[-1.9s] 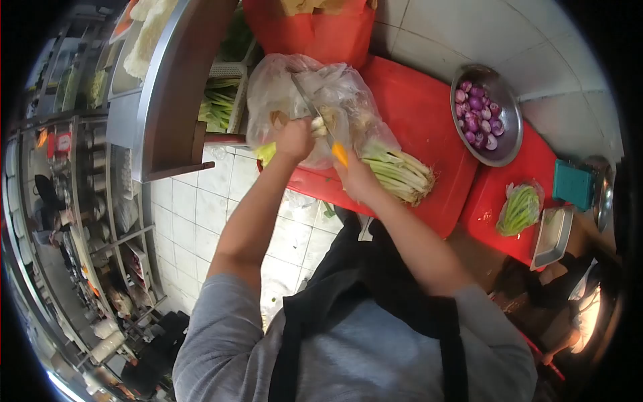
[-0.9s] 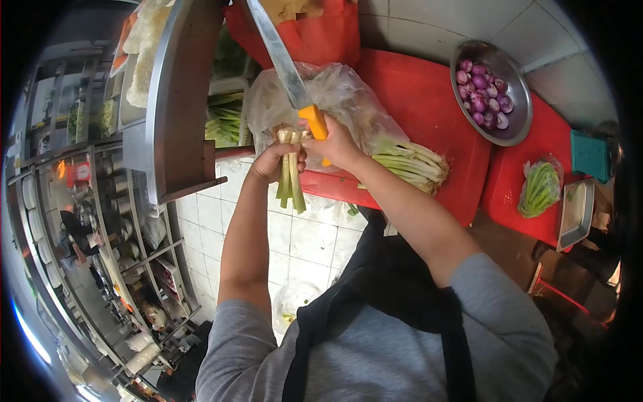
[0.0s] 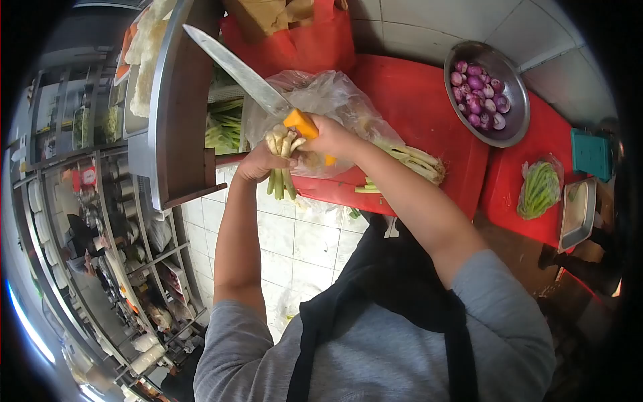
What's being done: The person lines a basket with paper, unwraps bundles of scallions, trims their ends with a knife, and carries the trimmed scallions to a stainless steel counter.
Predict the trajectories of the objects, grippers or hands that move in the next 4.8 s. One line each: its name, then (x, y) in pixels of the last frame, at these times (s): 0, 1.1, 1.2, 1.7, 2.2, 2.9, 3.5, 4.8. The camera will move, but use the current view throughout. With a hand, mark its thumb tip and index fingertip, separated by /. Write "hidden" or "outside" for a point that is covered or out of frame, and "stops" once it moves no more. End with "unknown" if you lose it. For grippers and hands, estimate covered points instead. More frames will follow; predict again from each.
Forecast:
long knife with orange handle: (266, 95) (497, 175) (507, 190) (508, 196) (494, 134) (333, 113) (301, 154) (320, 131)
small bunch of scallions: (282, 161) (403, 98) (411, 98) stops
thick bunch of scallions: (414, 162) (414, 162) (414, 162) (415, 170) (425, 138) (300, 158) (279, 154) (293, 131)
left hand: (293, 166)/(298, 139) (420, 107)/(429, 97) (428, 108)/(437, 98) (416, 176)/(426, 146) (432, 148)/(431, 117) (305, 174)/(288, 146) (283, 157)/(276, 139) (310, 127)/(304, 117)
right hand: (299, 146)/(291, 126) (464, 225)/(471, 221) (472, 238)/(479, 234) (477, 244)/(481, 242) (479, 194)/(483, 186) (347, 167)/(355, 156) (340, 192)/(351, 179) (342, 158)/(349, 151)

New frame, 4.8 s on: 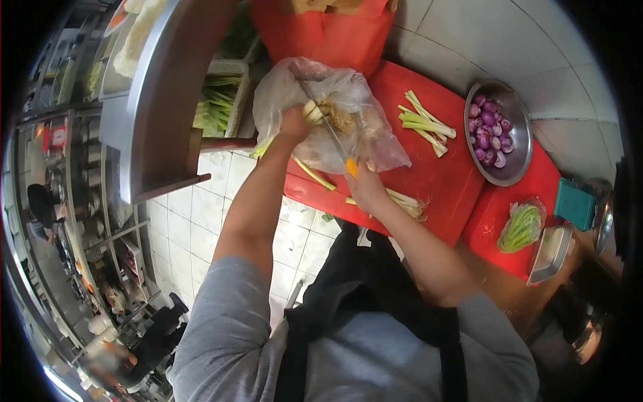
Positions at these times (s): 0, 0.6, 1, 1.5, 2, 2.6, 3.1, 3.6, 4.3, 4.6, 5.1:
long knife with orange handle: (332, 134) (345, 139) (345, 139) (341, 130) (344, 153) (345, 144) (353, 149) (397, 205) (456, 175) (445, 145) (370, 131)
thick bunch of scallions: (293, 125) (281, 127) (231, 158) (295, 163) (289, 148) (294, 138) (329, 120) (423, 133) stops
small bunch of scallions: (394, 201) (394, 201) (394, 201) (394, 201) (394, 201) (394, 201) (394, 201) (394, 201) (388, 204) (367, 158) (313, 143)
single scallion stalk: (313, 175) (315, 162) (354, 173) (308, 151) hidden hidden hidden hidden hidden hidden hidden
left hand: (315, 125)/(310, 112) (295, 123)/(294, 110) (246, 148)/(243, 132) (312, 160)/(307, 145) (305, 144)/(306, 129) (319, 141)/(307, 122) (365, 134)/(369, 111) (439, 155)/(457, 136) (387, 207)/(406, 194) (370, 176)/(369, 149) (325, 138)/(313, 121)
right hand: (346, 167)/(353, 160) (324, 175)/(330, 162) (333, 189)/(341, 180) (350, 171)/(358, 152) (369, 201)/(377, 190) (367, 180)/(372, 170) (367, 176)/(369, 155) (409, 225)/(410, 206) (450, 230)/(453, 216) (444, 203)/(454, 183) (387, 185)/(395, 165)

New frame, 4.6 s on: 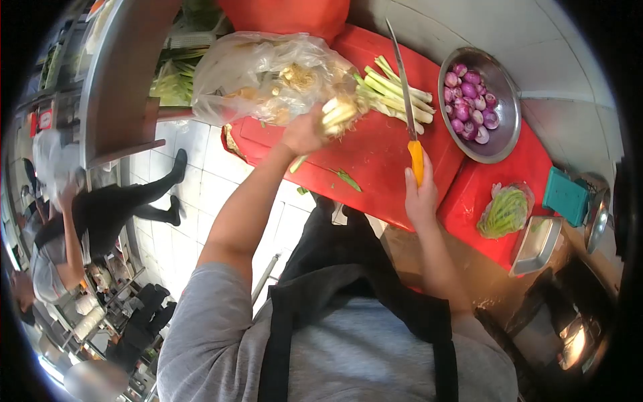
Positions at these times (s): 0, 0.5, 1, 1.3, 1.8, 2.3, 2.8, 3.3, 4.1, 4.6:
long knife with orange handle: (407, 106) (323, 91) (304, 106) (314, 123) (321, 132) (309, 116) (300, 101) (348, 138) (363, 151) (363, 151)
small bunch of scallions: (399, 85) (399, 85) (399, 85) (399, 85) (399, 85) (399, 85) (399, 85) (399, 85) (398, 111) (397, 101)
thick bunch of scallions: (390, 99) (390, 99) (390, 99) (390, 99) (390, 99) (390, 99) (390, 99) (390, 99) (393, 116) (394, 101)
small bunch of scallions: (327, 123) (276, 109) (275, 109) (276, 118) (280, 120) (280, 120) (257, 120) (272, 110) (391, 97) (383, 101)
left hand: (327, 140)/(327, 112) (283, 102)/(272, 86) (288, 107)/(276, 93) (286, 112)/(273, 102) (283, 111)/(281, 102) (289, 114)/(285, 101) (262, 104)/(262, 97) (284, 100)/(286, 83) (416, 108)/(402, 85) (415, 118)/(417, 87)
right hand: (407, 171)/(420, 150) (342, 149)/(352, 127) (330, 162)/(339, 141) (338, 167)/(345, 147) (346, 182)/(354, 164) (325, 154)/(334, 145) (320, 135)/(329, 120) (383, 186)/(387, 165) (397, 119)/(397, 119) (405, 93)/(401, 89)

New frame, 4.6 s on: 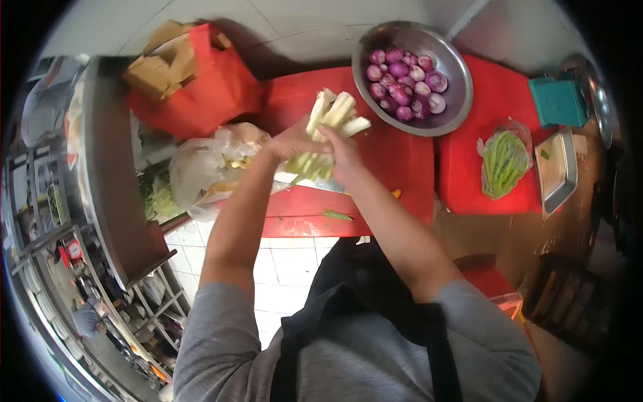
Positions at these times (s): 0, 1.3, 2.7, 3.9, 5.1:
small bunch of scallions: (321, 136) (288, 277) (315, 332) (335, 335) (272, 373)
thick bunch of scallions: (321, 136) (287, 280) (310, 338) (328, 338) (268, 376)
small bunch of scallions: (321, 136) (280, 288) (305, 345) (327, 338) (263, 380)
single scallion stalk: hidden (334, 143) (258, 199) (327, 278) (217, 316)
single scallion stalk: hidden hidden (288, 357) (323, 293) (220, 354)
left hand: (335, 147)/(334, 110) (275, 304)/(283, 264) (310, 355)/(300, 332) (331, 344)/(322, 331) (270, 387)/(256, 370)
right hand: (321, 127)/(321, 121) (332, 152)/(336, 146) (250, 204)/(252, 197) (327, 282)/(327, 281) (217, 318)/(220, 318)

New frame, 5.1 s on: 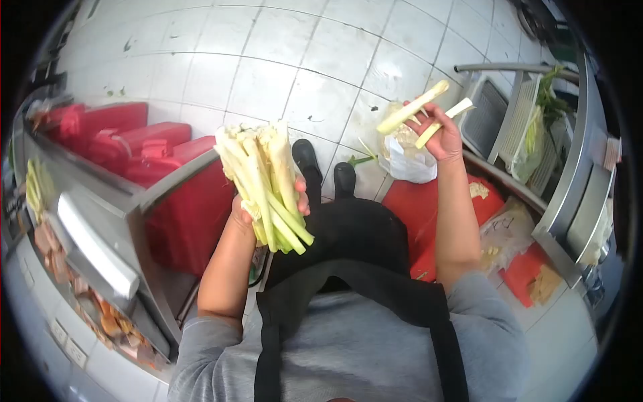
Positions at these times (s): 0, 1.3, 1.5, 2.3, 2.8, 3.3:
small bunch of scallions: (263, 186) (330, 147) (334, 150) hidden hidden hidden
thick bunch of scallions: (263, 186) (330, 147) (334, 150) hidden hidden hidden
small bunch of scallions: (263, 186) (330, 147) (334, 150) hidden hidden hidden
single scallion stalk: (443, 122) (387, 160) (433, 138) hidden hidden hidden
single scallion stalk: (412, 108) (389, 141) (435, 114) hidden hidden hidden
left hand: (249, 223)/(296, 162) (318, 162)/(349, 145) (332, 168)/(358, 131) unknown
right hand: (436, 110)/(424, 100) (379, 149)/(377, 140) (388, 139)/(390, 116) unknown

